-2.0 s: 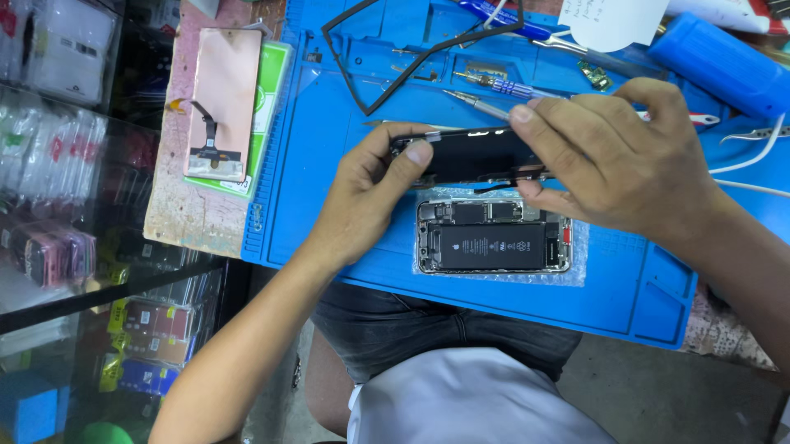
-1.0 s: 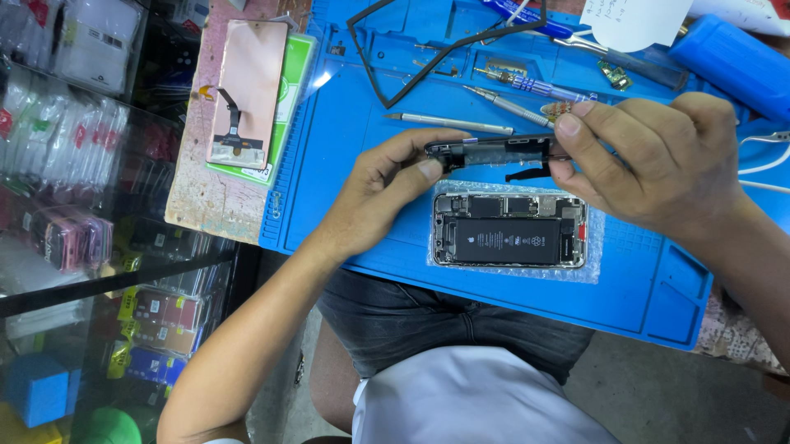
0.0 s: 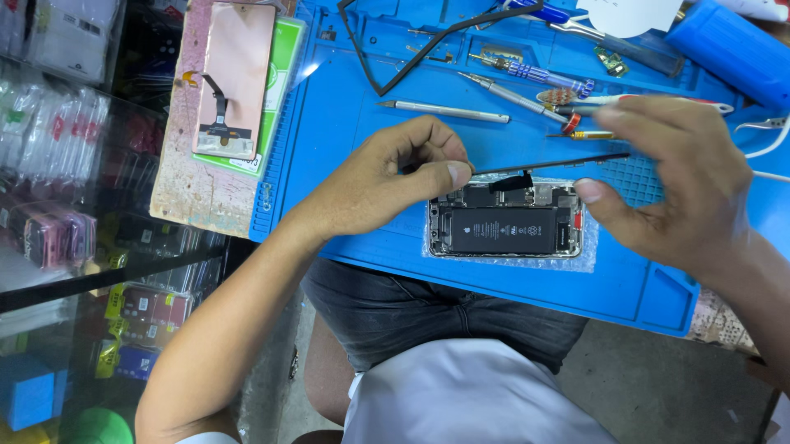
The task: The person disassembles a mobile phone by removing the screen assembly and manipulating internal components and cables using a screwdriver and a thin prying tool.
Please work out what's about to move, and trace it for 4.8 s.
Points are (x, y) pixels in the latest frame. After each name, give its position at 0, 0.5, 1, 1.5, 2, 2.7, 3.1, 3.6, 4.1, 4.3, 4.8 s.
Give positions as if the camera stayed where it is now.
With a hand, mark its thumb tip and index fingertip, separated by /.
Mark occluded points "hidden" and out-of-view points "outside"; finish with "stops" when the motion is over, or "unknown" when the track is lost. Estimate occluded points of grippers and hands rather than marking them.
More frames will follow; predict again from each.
black phone screen assembly: (547, 165) (534, 177) (516, 233) (517, 232) (528, 245) (527, 232) (541, 161) (520, 143) (522, 138) (527, 127) (518, 119)
silver craft knife: (446, 111) (446, 111) (497, 106) (504, 115) (515, 96) (559, 115) stops
silver screwdriver with red cap: (521, 100) (521, 100) (555, 88) (551, 99) (657, 109) (643, 108) stops
gold precision screwdriver: (595, 134) (595, 134) (595, 134) (595, 134) (648, 148) (617, 122) stops
left hand: (463, 179)/(460, 170) (448, 166)/(457, 163) (482, 109)/(503, 79) (495, 124)/(486, 101) (607, 180)/(606, 158) (564, 88)/(587, 58) (386, 156)/(402, 133) (433, 142)/(451, 124) (425, 123)/(412, 112) (432, 154)/(430, 136) (455, 140)/(427, 129)
right hand: (578, 177)/(608, 118) (593, 188)/(589, 169) (590, 230)/(594, 213) (579, 233)/(590, 219) (591, 240)/(607, 229) (601, 241)/(611, 221) (598, 187)/(603, 162) (571, 150)/(565, 131) (581, 141)/(583, 122) (579, 124)/(574, 115) (573, 126)/(572, 109)

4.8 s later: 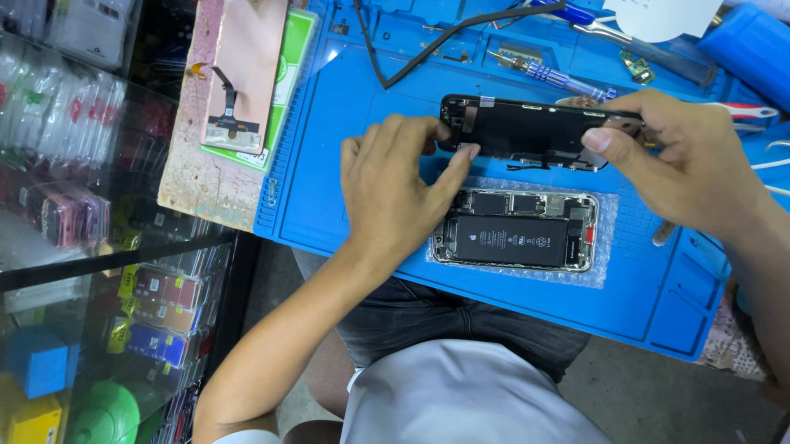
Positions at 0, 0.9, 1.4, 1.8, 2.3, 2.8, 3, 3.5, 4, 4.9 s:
black phone screen assembly: (538, 132) (543, 140) (544, 134) (539, 146) (520, 181) (529, 182) (528, 180) (555, 171) (524, 184) (462, 228)
left hand: (471, 151)/(444, 139) (443, 180)/(447, 162) (447, 189)/(446, 175) (446, 198)/(444, 188) (449, 212)/(441, 204) (480, 231)/(464, 184) (483, 224)/(471, 185) (469, 234)/(484, 180) (459, 259)/(477, 139) (440, 285)/(427, 165)
right hand: (595, 141)/(595, 123) (593, 152)/(597, 126) (595, 141)/(594, 101) (588, 162)/(596, 137) (594, 193)/(599, 183) (598, 185)/(597, 179) (601, 193)/(592, 183) (515, 241)/(514, 222) (506, 230)/(521, 206) (503, 238)/(482, 201)

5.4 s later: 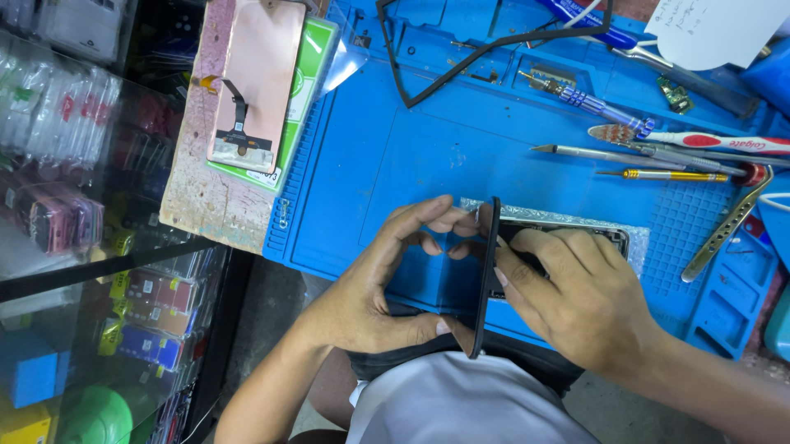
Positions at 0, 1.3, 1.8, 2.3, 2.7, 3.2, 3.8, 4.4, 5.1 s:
black phone screen assembly: (475, 276) (473, 285) (472, 291) (470, 284) (468, 290) (466, 257) (378, 175) (374, 173) (370, 167)
left hand: (449, 327)/(440, 205) (446, 325)/(442, 211) (448, 326)/(443, 211) (451, 323)/(441, 207) (449, 323)/(440, 210) (447, 315)/(435, 203) (362, 207)/(396, 180) (377, 215)/(348, 152) (408, 253)/(415, 223)
right hand: (505, 282)/(498, 250) (506, 273)/(499, 242) (510, 275)/(501, 237) (505, 277)/(496, 240) (510, 276)/(496, 240) (511, 257)/(508, 231) (483, 228)/(474, 202) (443, 244)/(431, 214) (438, 235)/(433, 212)

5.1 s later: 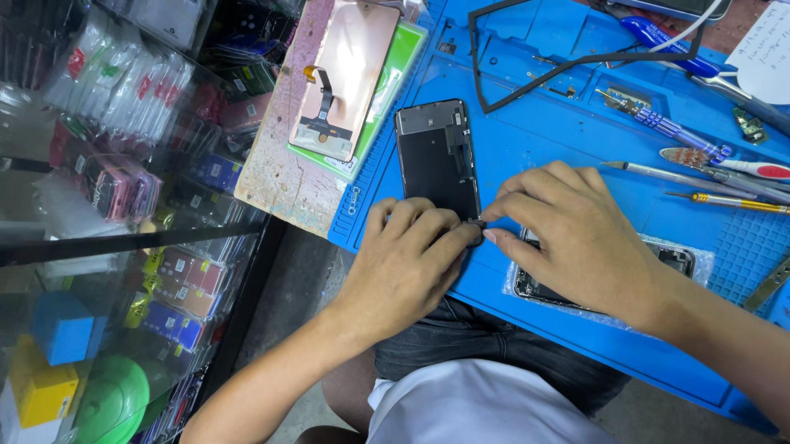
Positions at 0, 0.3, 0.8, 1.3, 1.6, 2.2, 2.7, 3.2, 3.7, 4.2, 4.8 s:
black phone screen assembly: (438, 170) (438, 170) (437, 165) (437, 165) (436, 166) (431, 167) (431, 167) (426, 169) (426, 170) (436, 178) (441, 192)
small metal bracket: hidden hidden hidden hidden hidden hidden hidden hidden (478, 214) (525, 166) (525, 166)
left hand: (464, 257)/(477, 227) (457, 243)/(466, 214) (465, 241)/(467, 221) (468, 238)/(461, 225) (464, 237)/(458, 227) (463, 243)/(460, 236) (472, 238)/(462, 225) (475, 229)/(465, 215) (473, 228)/(463, 223) (438, 250)/(440, 221) (409, 190)/(418, 166)
right hand: (493, 242)/(490, 220) (490, 252)/(491, 198) (485, 250)/(486, 205) (479, 244)/(481, 207) (482, 245)/(475, 206) (482, 241)/(465, 207) (482, 233)/(477, 211) (489, 233)/(490, 206) (488, 222)/(496, 205) (564, 172)/(552, 154) (458, 149)/(476, 137)

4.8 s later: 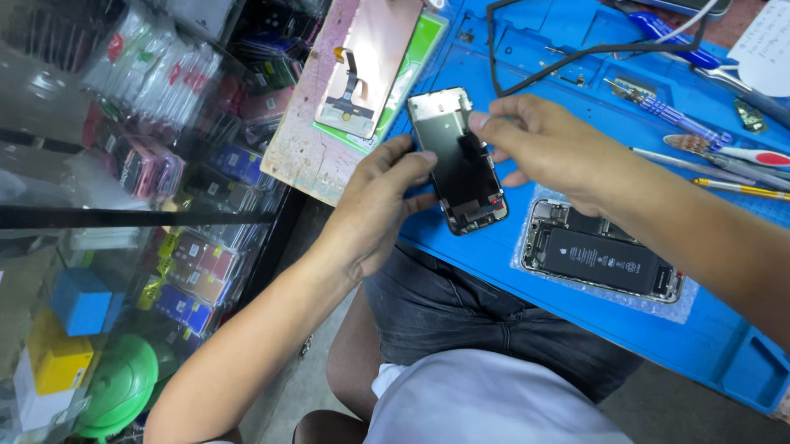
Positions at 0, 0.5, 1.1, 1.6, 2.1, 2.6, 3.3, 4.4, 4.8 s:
black phone screen assembly: (457, 160) (482, 136) (548, 197) (550, 241) (524, 243) (527, 257) (534, 249) (528, 236) (551, 248)
left hand: (428, 153)/(435, 137) (485, 187)/(466, 116) (509, 265)/(559, 141) (506, 282)/(559, 163) (494, 284)/(539, 172) (486, 284)/(545, 175) (492, 281)/(552, 177) (482, 275)/(544, 167) (497, 278)/(564, 179)
right hand: (475, 118)/(490, 116) (538, 84)/(488, 98) (571, 234)/(543, 213) (558, 254)/(541, 220) (543, 264)/(543, 221) (556, 264)/(555, 221) (588, 228)/(563, 194) (560, 227)/(543, 213) (570, 256)/(565, 245)

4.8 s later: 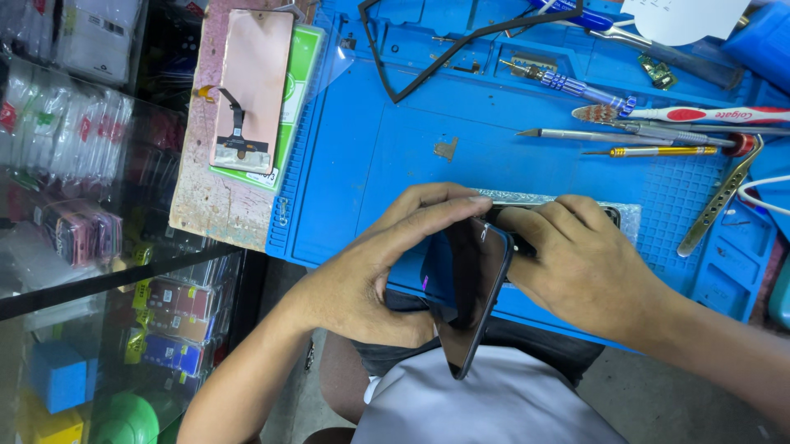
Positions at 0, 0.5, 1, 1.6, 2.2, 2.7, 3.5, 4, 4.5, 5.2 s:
black phone screen assembly: (467, 290) (448, 248) (455, 251) (466, 255) (452, 269) (438, 241) (412, 251) (404, 258) (399, 254) (403, 307)
left hand: (424, 324)/(471, 209) (437, 324)/(449, 193) (446, 327)/(455, 207) (453, 323)/(459, 206) (454, 325)/(456, 216) (458, 314)/(455, 209) (435, 327)/(445, 225) (430, 332)/(439, 225) (428, 333)/(433, 218) (435, 354)/(434, 221)
right hand: (517, 266)/(512, 254) (506, 261)/(474, 234) (491, 279)/(478, 237) (486, 285)/(482, 240) (503, 280)/(494, 229) (500, 288)/(479, 230) (495, 279)/(488, 231) (486, 284)/(483, 233) (479, 287)/(485, 231) (474, 289)/(487, 232)

